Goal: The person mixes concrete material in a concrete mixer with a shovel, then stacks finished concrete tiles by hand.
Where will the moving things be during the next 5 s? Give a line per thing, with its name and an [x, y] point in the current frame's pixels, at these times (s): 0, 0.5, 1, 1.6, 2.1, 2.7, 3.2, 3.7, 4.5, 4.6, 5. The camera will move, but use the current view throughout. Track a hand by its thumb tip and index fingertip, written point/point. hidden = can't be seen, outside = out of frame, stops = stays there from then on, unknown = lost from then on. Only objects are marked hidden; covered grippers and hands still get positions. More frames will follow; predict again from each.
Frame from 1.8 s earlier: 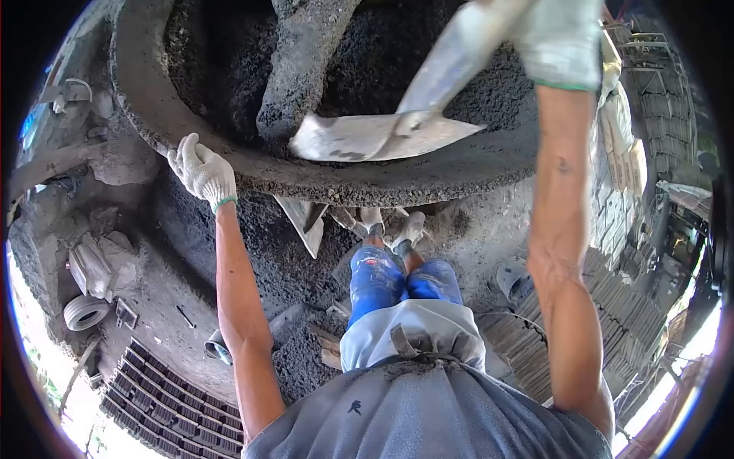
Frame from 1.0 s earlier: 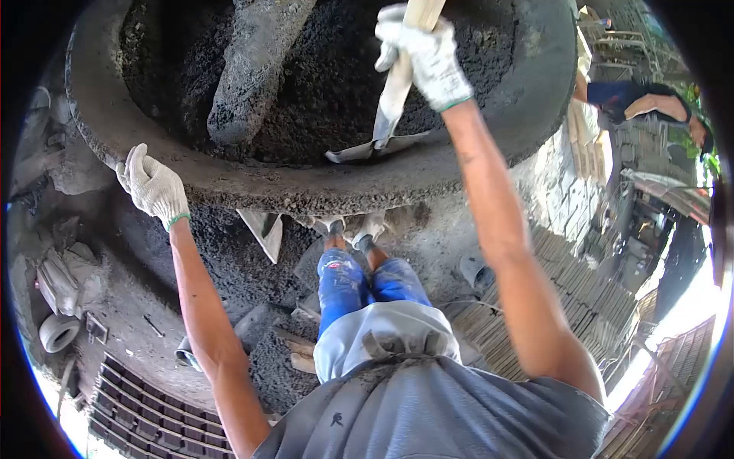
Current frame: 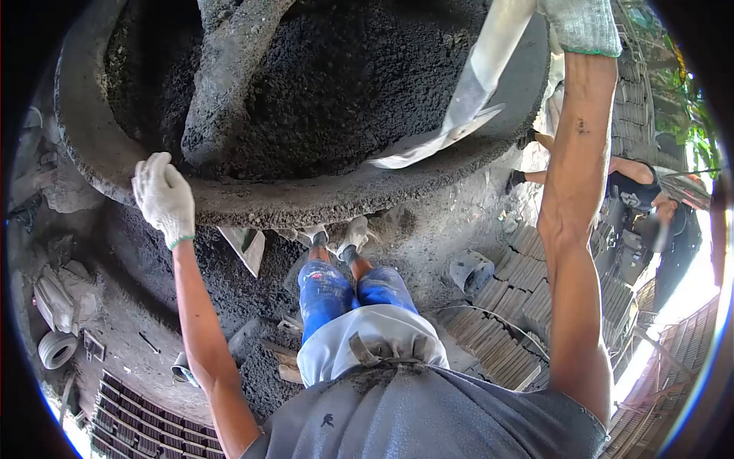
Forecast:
shovel with wooden shaft and blue-orange D-grip: [499, 40] [481, 37] [489, 33] [454, 22] [459, 29] [434, 44] [435, 47] [423, 41] [229, 143] [228, 136] [366, 114]
right hand: outside outside outside outside outside outside outside outside [262, 153]/[276, 125] [267, 149]/[285, 115] [378, 122]/[388, 94]

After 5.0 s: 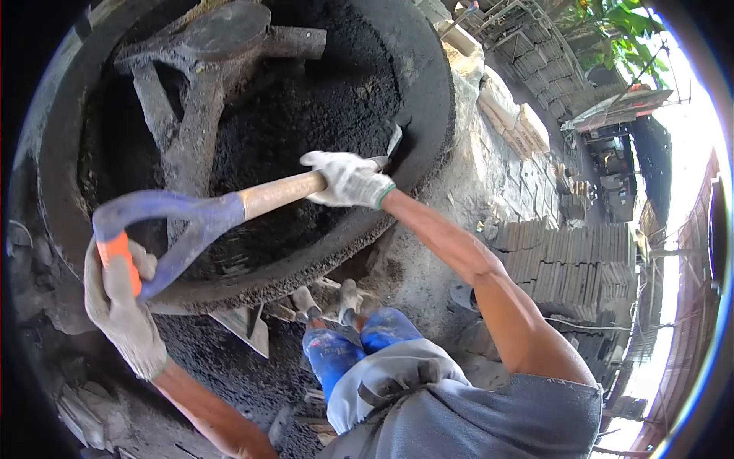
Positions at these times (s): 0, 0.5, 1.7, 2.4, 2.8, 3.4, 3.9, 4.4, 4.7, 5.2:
shovel with wooden shaft and blue-orange D-grip: [292, 188] [244, 184] [275, 132] [297, 123] [363, 107] [379, 177] [307, 176] [279, 183] [335, 157] [273, 158]
left hand: [123, 250]/[123, 237] [79, 216]/[83, 205] [133, 142]/[134, 148] [164, 61]/[143, 63] [149, 295]/[132, 280] [362, 198]/[356, 181] [289, 203]/[286, 179] [245, 226]/[241, 208] [316, 197]/[304, 173] [266, 211]/[246, 184]
right hand: [313, 190]/[312, 165] [265, 199]/[262, 186] [295, 140]/[290, 138] [300, 147]/[302, 128] [348, 146]/[346, 123] [472, 49]/[471, 59] [432, 47]/[415, 55] [353, 87]/[343, 97] [469, 2]/[457, 11] outside/[352, 14]

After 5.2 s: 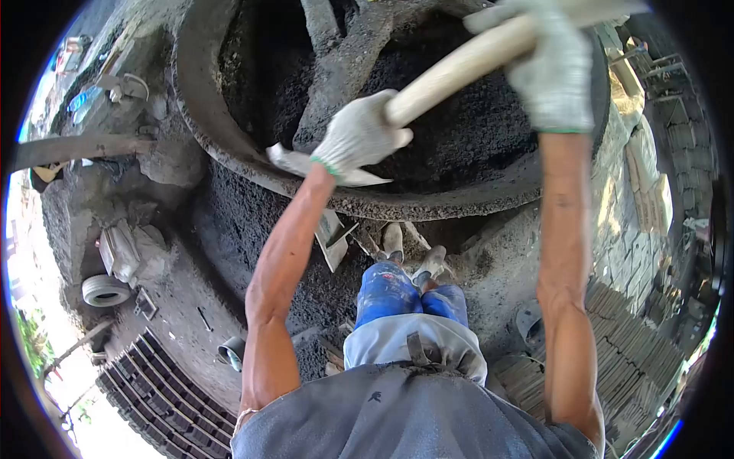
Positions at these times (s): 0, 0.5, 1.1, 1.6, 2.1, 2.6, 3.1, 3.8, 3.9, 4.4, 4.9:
shovel with wooden shaft and blue-orange D-grip: [436, 86] [431, 101] [480, 106] [658, 296] [634, 405] [563, 439] [541, 435] [580, 411] [593, 397] [626, 339] [626, 321]
left hand: [408, 133]/[398, 104] [417, 148]/[407, 131] [437, 168]/[426, 153] [640, 336]/[669, 267] [507, 222]/[500, 200] [505, 215]/[501, 187] [540, 200]/[542, 174] [553, 269]/[552, 258] [547, 263]/[543, 257] [593, 242]/[591, 241] [613, 241]/[613, 242]
right hand: outside [468, 27]/[468, 30] [481, 70]/[479, 62] unknown

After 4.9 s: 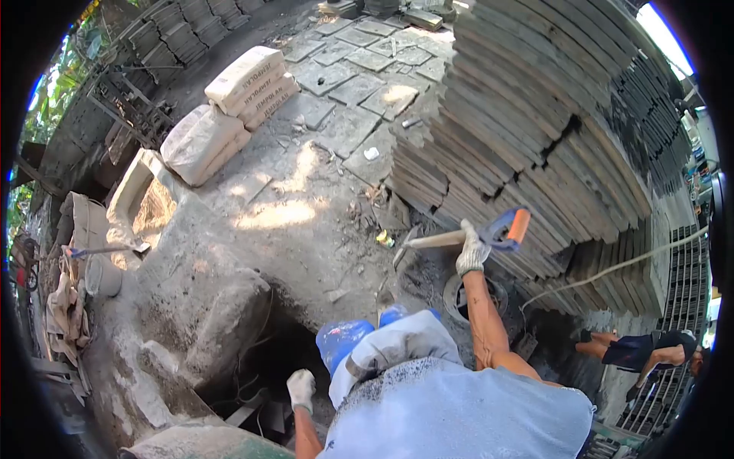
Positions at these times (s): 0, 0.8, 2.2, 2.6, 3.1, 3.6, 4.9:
shovel with wooden shaft and blue-orange D-grip: [450, 239] [410, 191] [392, 146] [388, 163] [369, 188] stops
left hand: [309, 374]/[312, 378] [229, 272]/[232, 271] [359, 83]/[359, 90] [401, 157]/[398, 161] [329, 189]/[322, 190] [322, 159]/[322, 165] [246, 153]/[245, 157]
right hand: [465, 221]/[476, 221] [441, 172]/[450, 183] [358, 294]/[365, 302] [332, 333]/[333, 340] [306, 293]/[306, 296] [340, 280]/[346, 286] [346, 129]/[352, 131]

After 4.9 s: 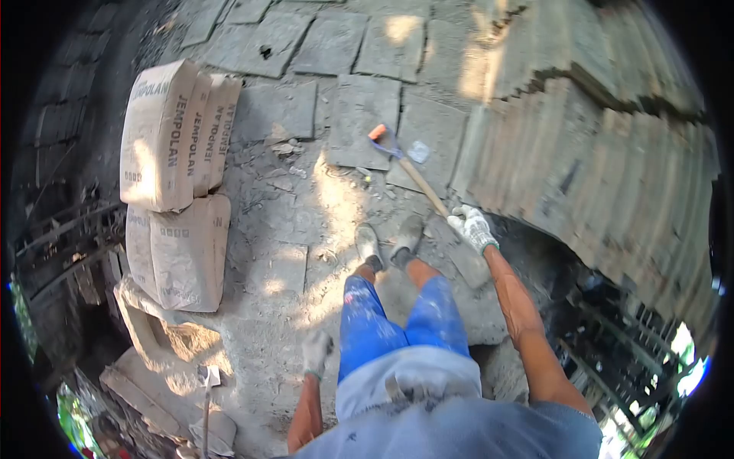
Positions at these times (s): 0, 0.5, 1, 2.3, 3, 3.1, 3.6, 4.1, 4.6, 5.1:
shovel with wooden shaft and blue-orange D-grip: [430, 195] [418, 176] [428, 180] [532, 237] [523, 241] stops
left hand: [326, 335]/[331, 342] [349, 341]/[352, 340] [343, 330]/[347, 329] [344, 284]/[344, 290] [347, 267]/[345, 269] [352, 274]/[348, 277] [450, 318]/[441, 317] [459, 347]/[454, 347] [523, 338]/[516, 333] [563, 327]/[557, 323]
right hand: [451, 219]/[455, 213] [411, 177]/[418, 170] [422, 176]/[427, 167] [548, 236]/[555, 237] [426, 344]/[431, 345] [433, 368]/[435, 368] [444, 401]/[444, 398] [432, 420]/[427, 416] [456, 408]/[454, 405] [524, 406]/[520, 403]

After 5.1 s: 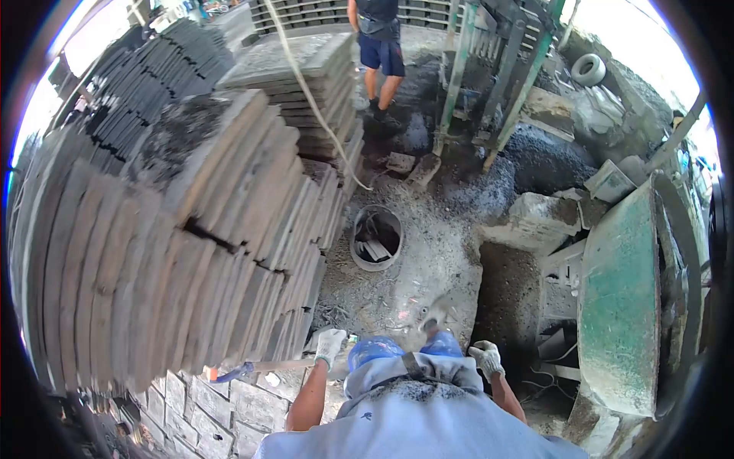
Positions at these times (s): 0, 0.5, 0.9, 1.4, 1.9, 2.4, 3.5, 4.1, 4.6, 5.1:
left hand: [344, 333]/[344, 337] [410, 256]/[408, 260] [390, 151]/[392, 155] [360, 100]/[358, 105] [372, 108]/[371, 113] [356, 76]/[356, 82] [282, 89]/[285, 94] [278, 98]/[281, 102] [244, 104]/[248, 108] [260, 88]/[262, 88]
right hand: [470, 349]/[473, 346] [518, 275]/[516, 277] [499, 153]/[499, 157] [449, 97]/[451, 101] [409, 83]/[410, 86] [378, 63]/[379, 65] [300, 74]/[301, 76] [244, 82]/[243, 85] [245, 85]/[245, 87] [193, 112]/[192, 116]

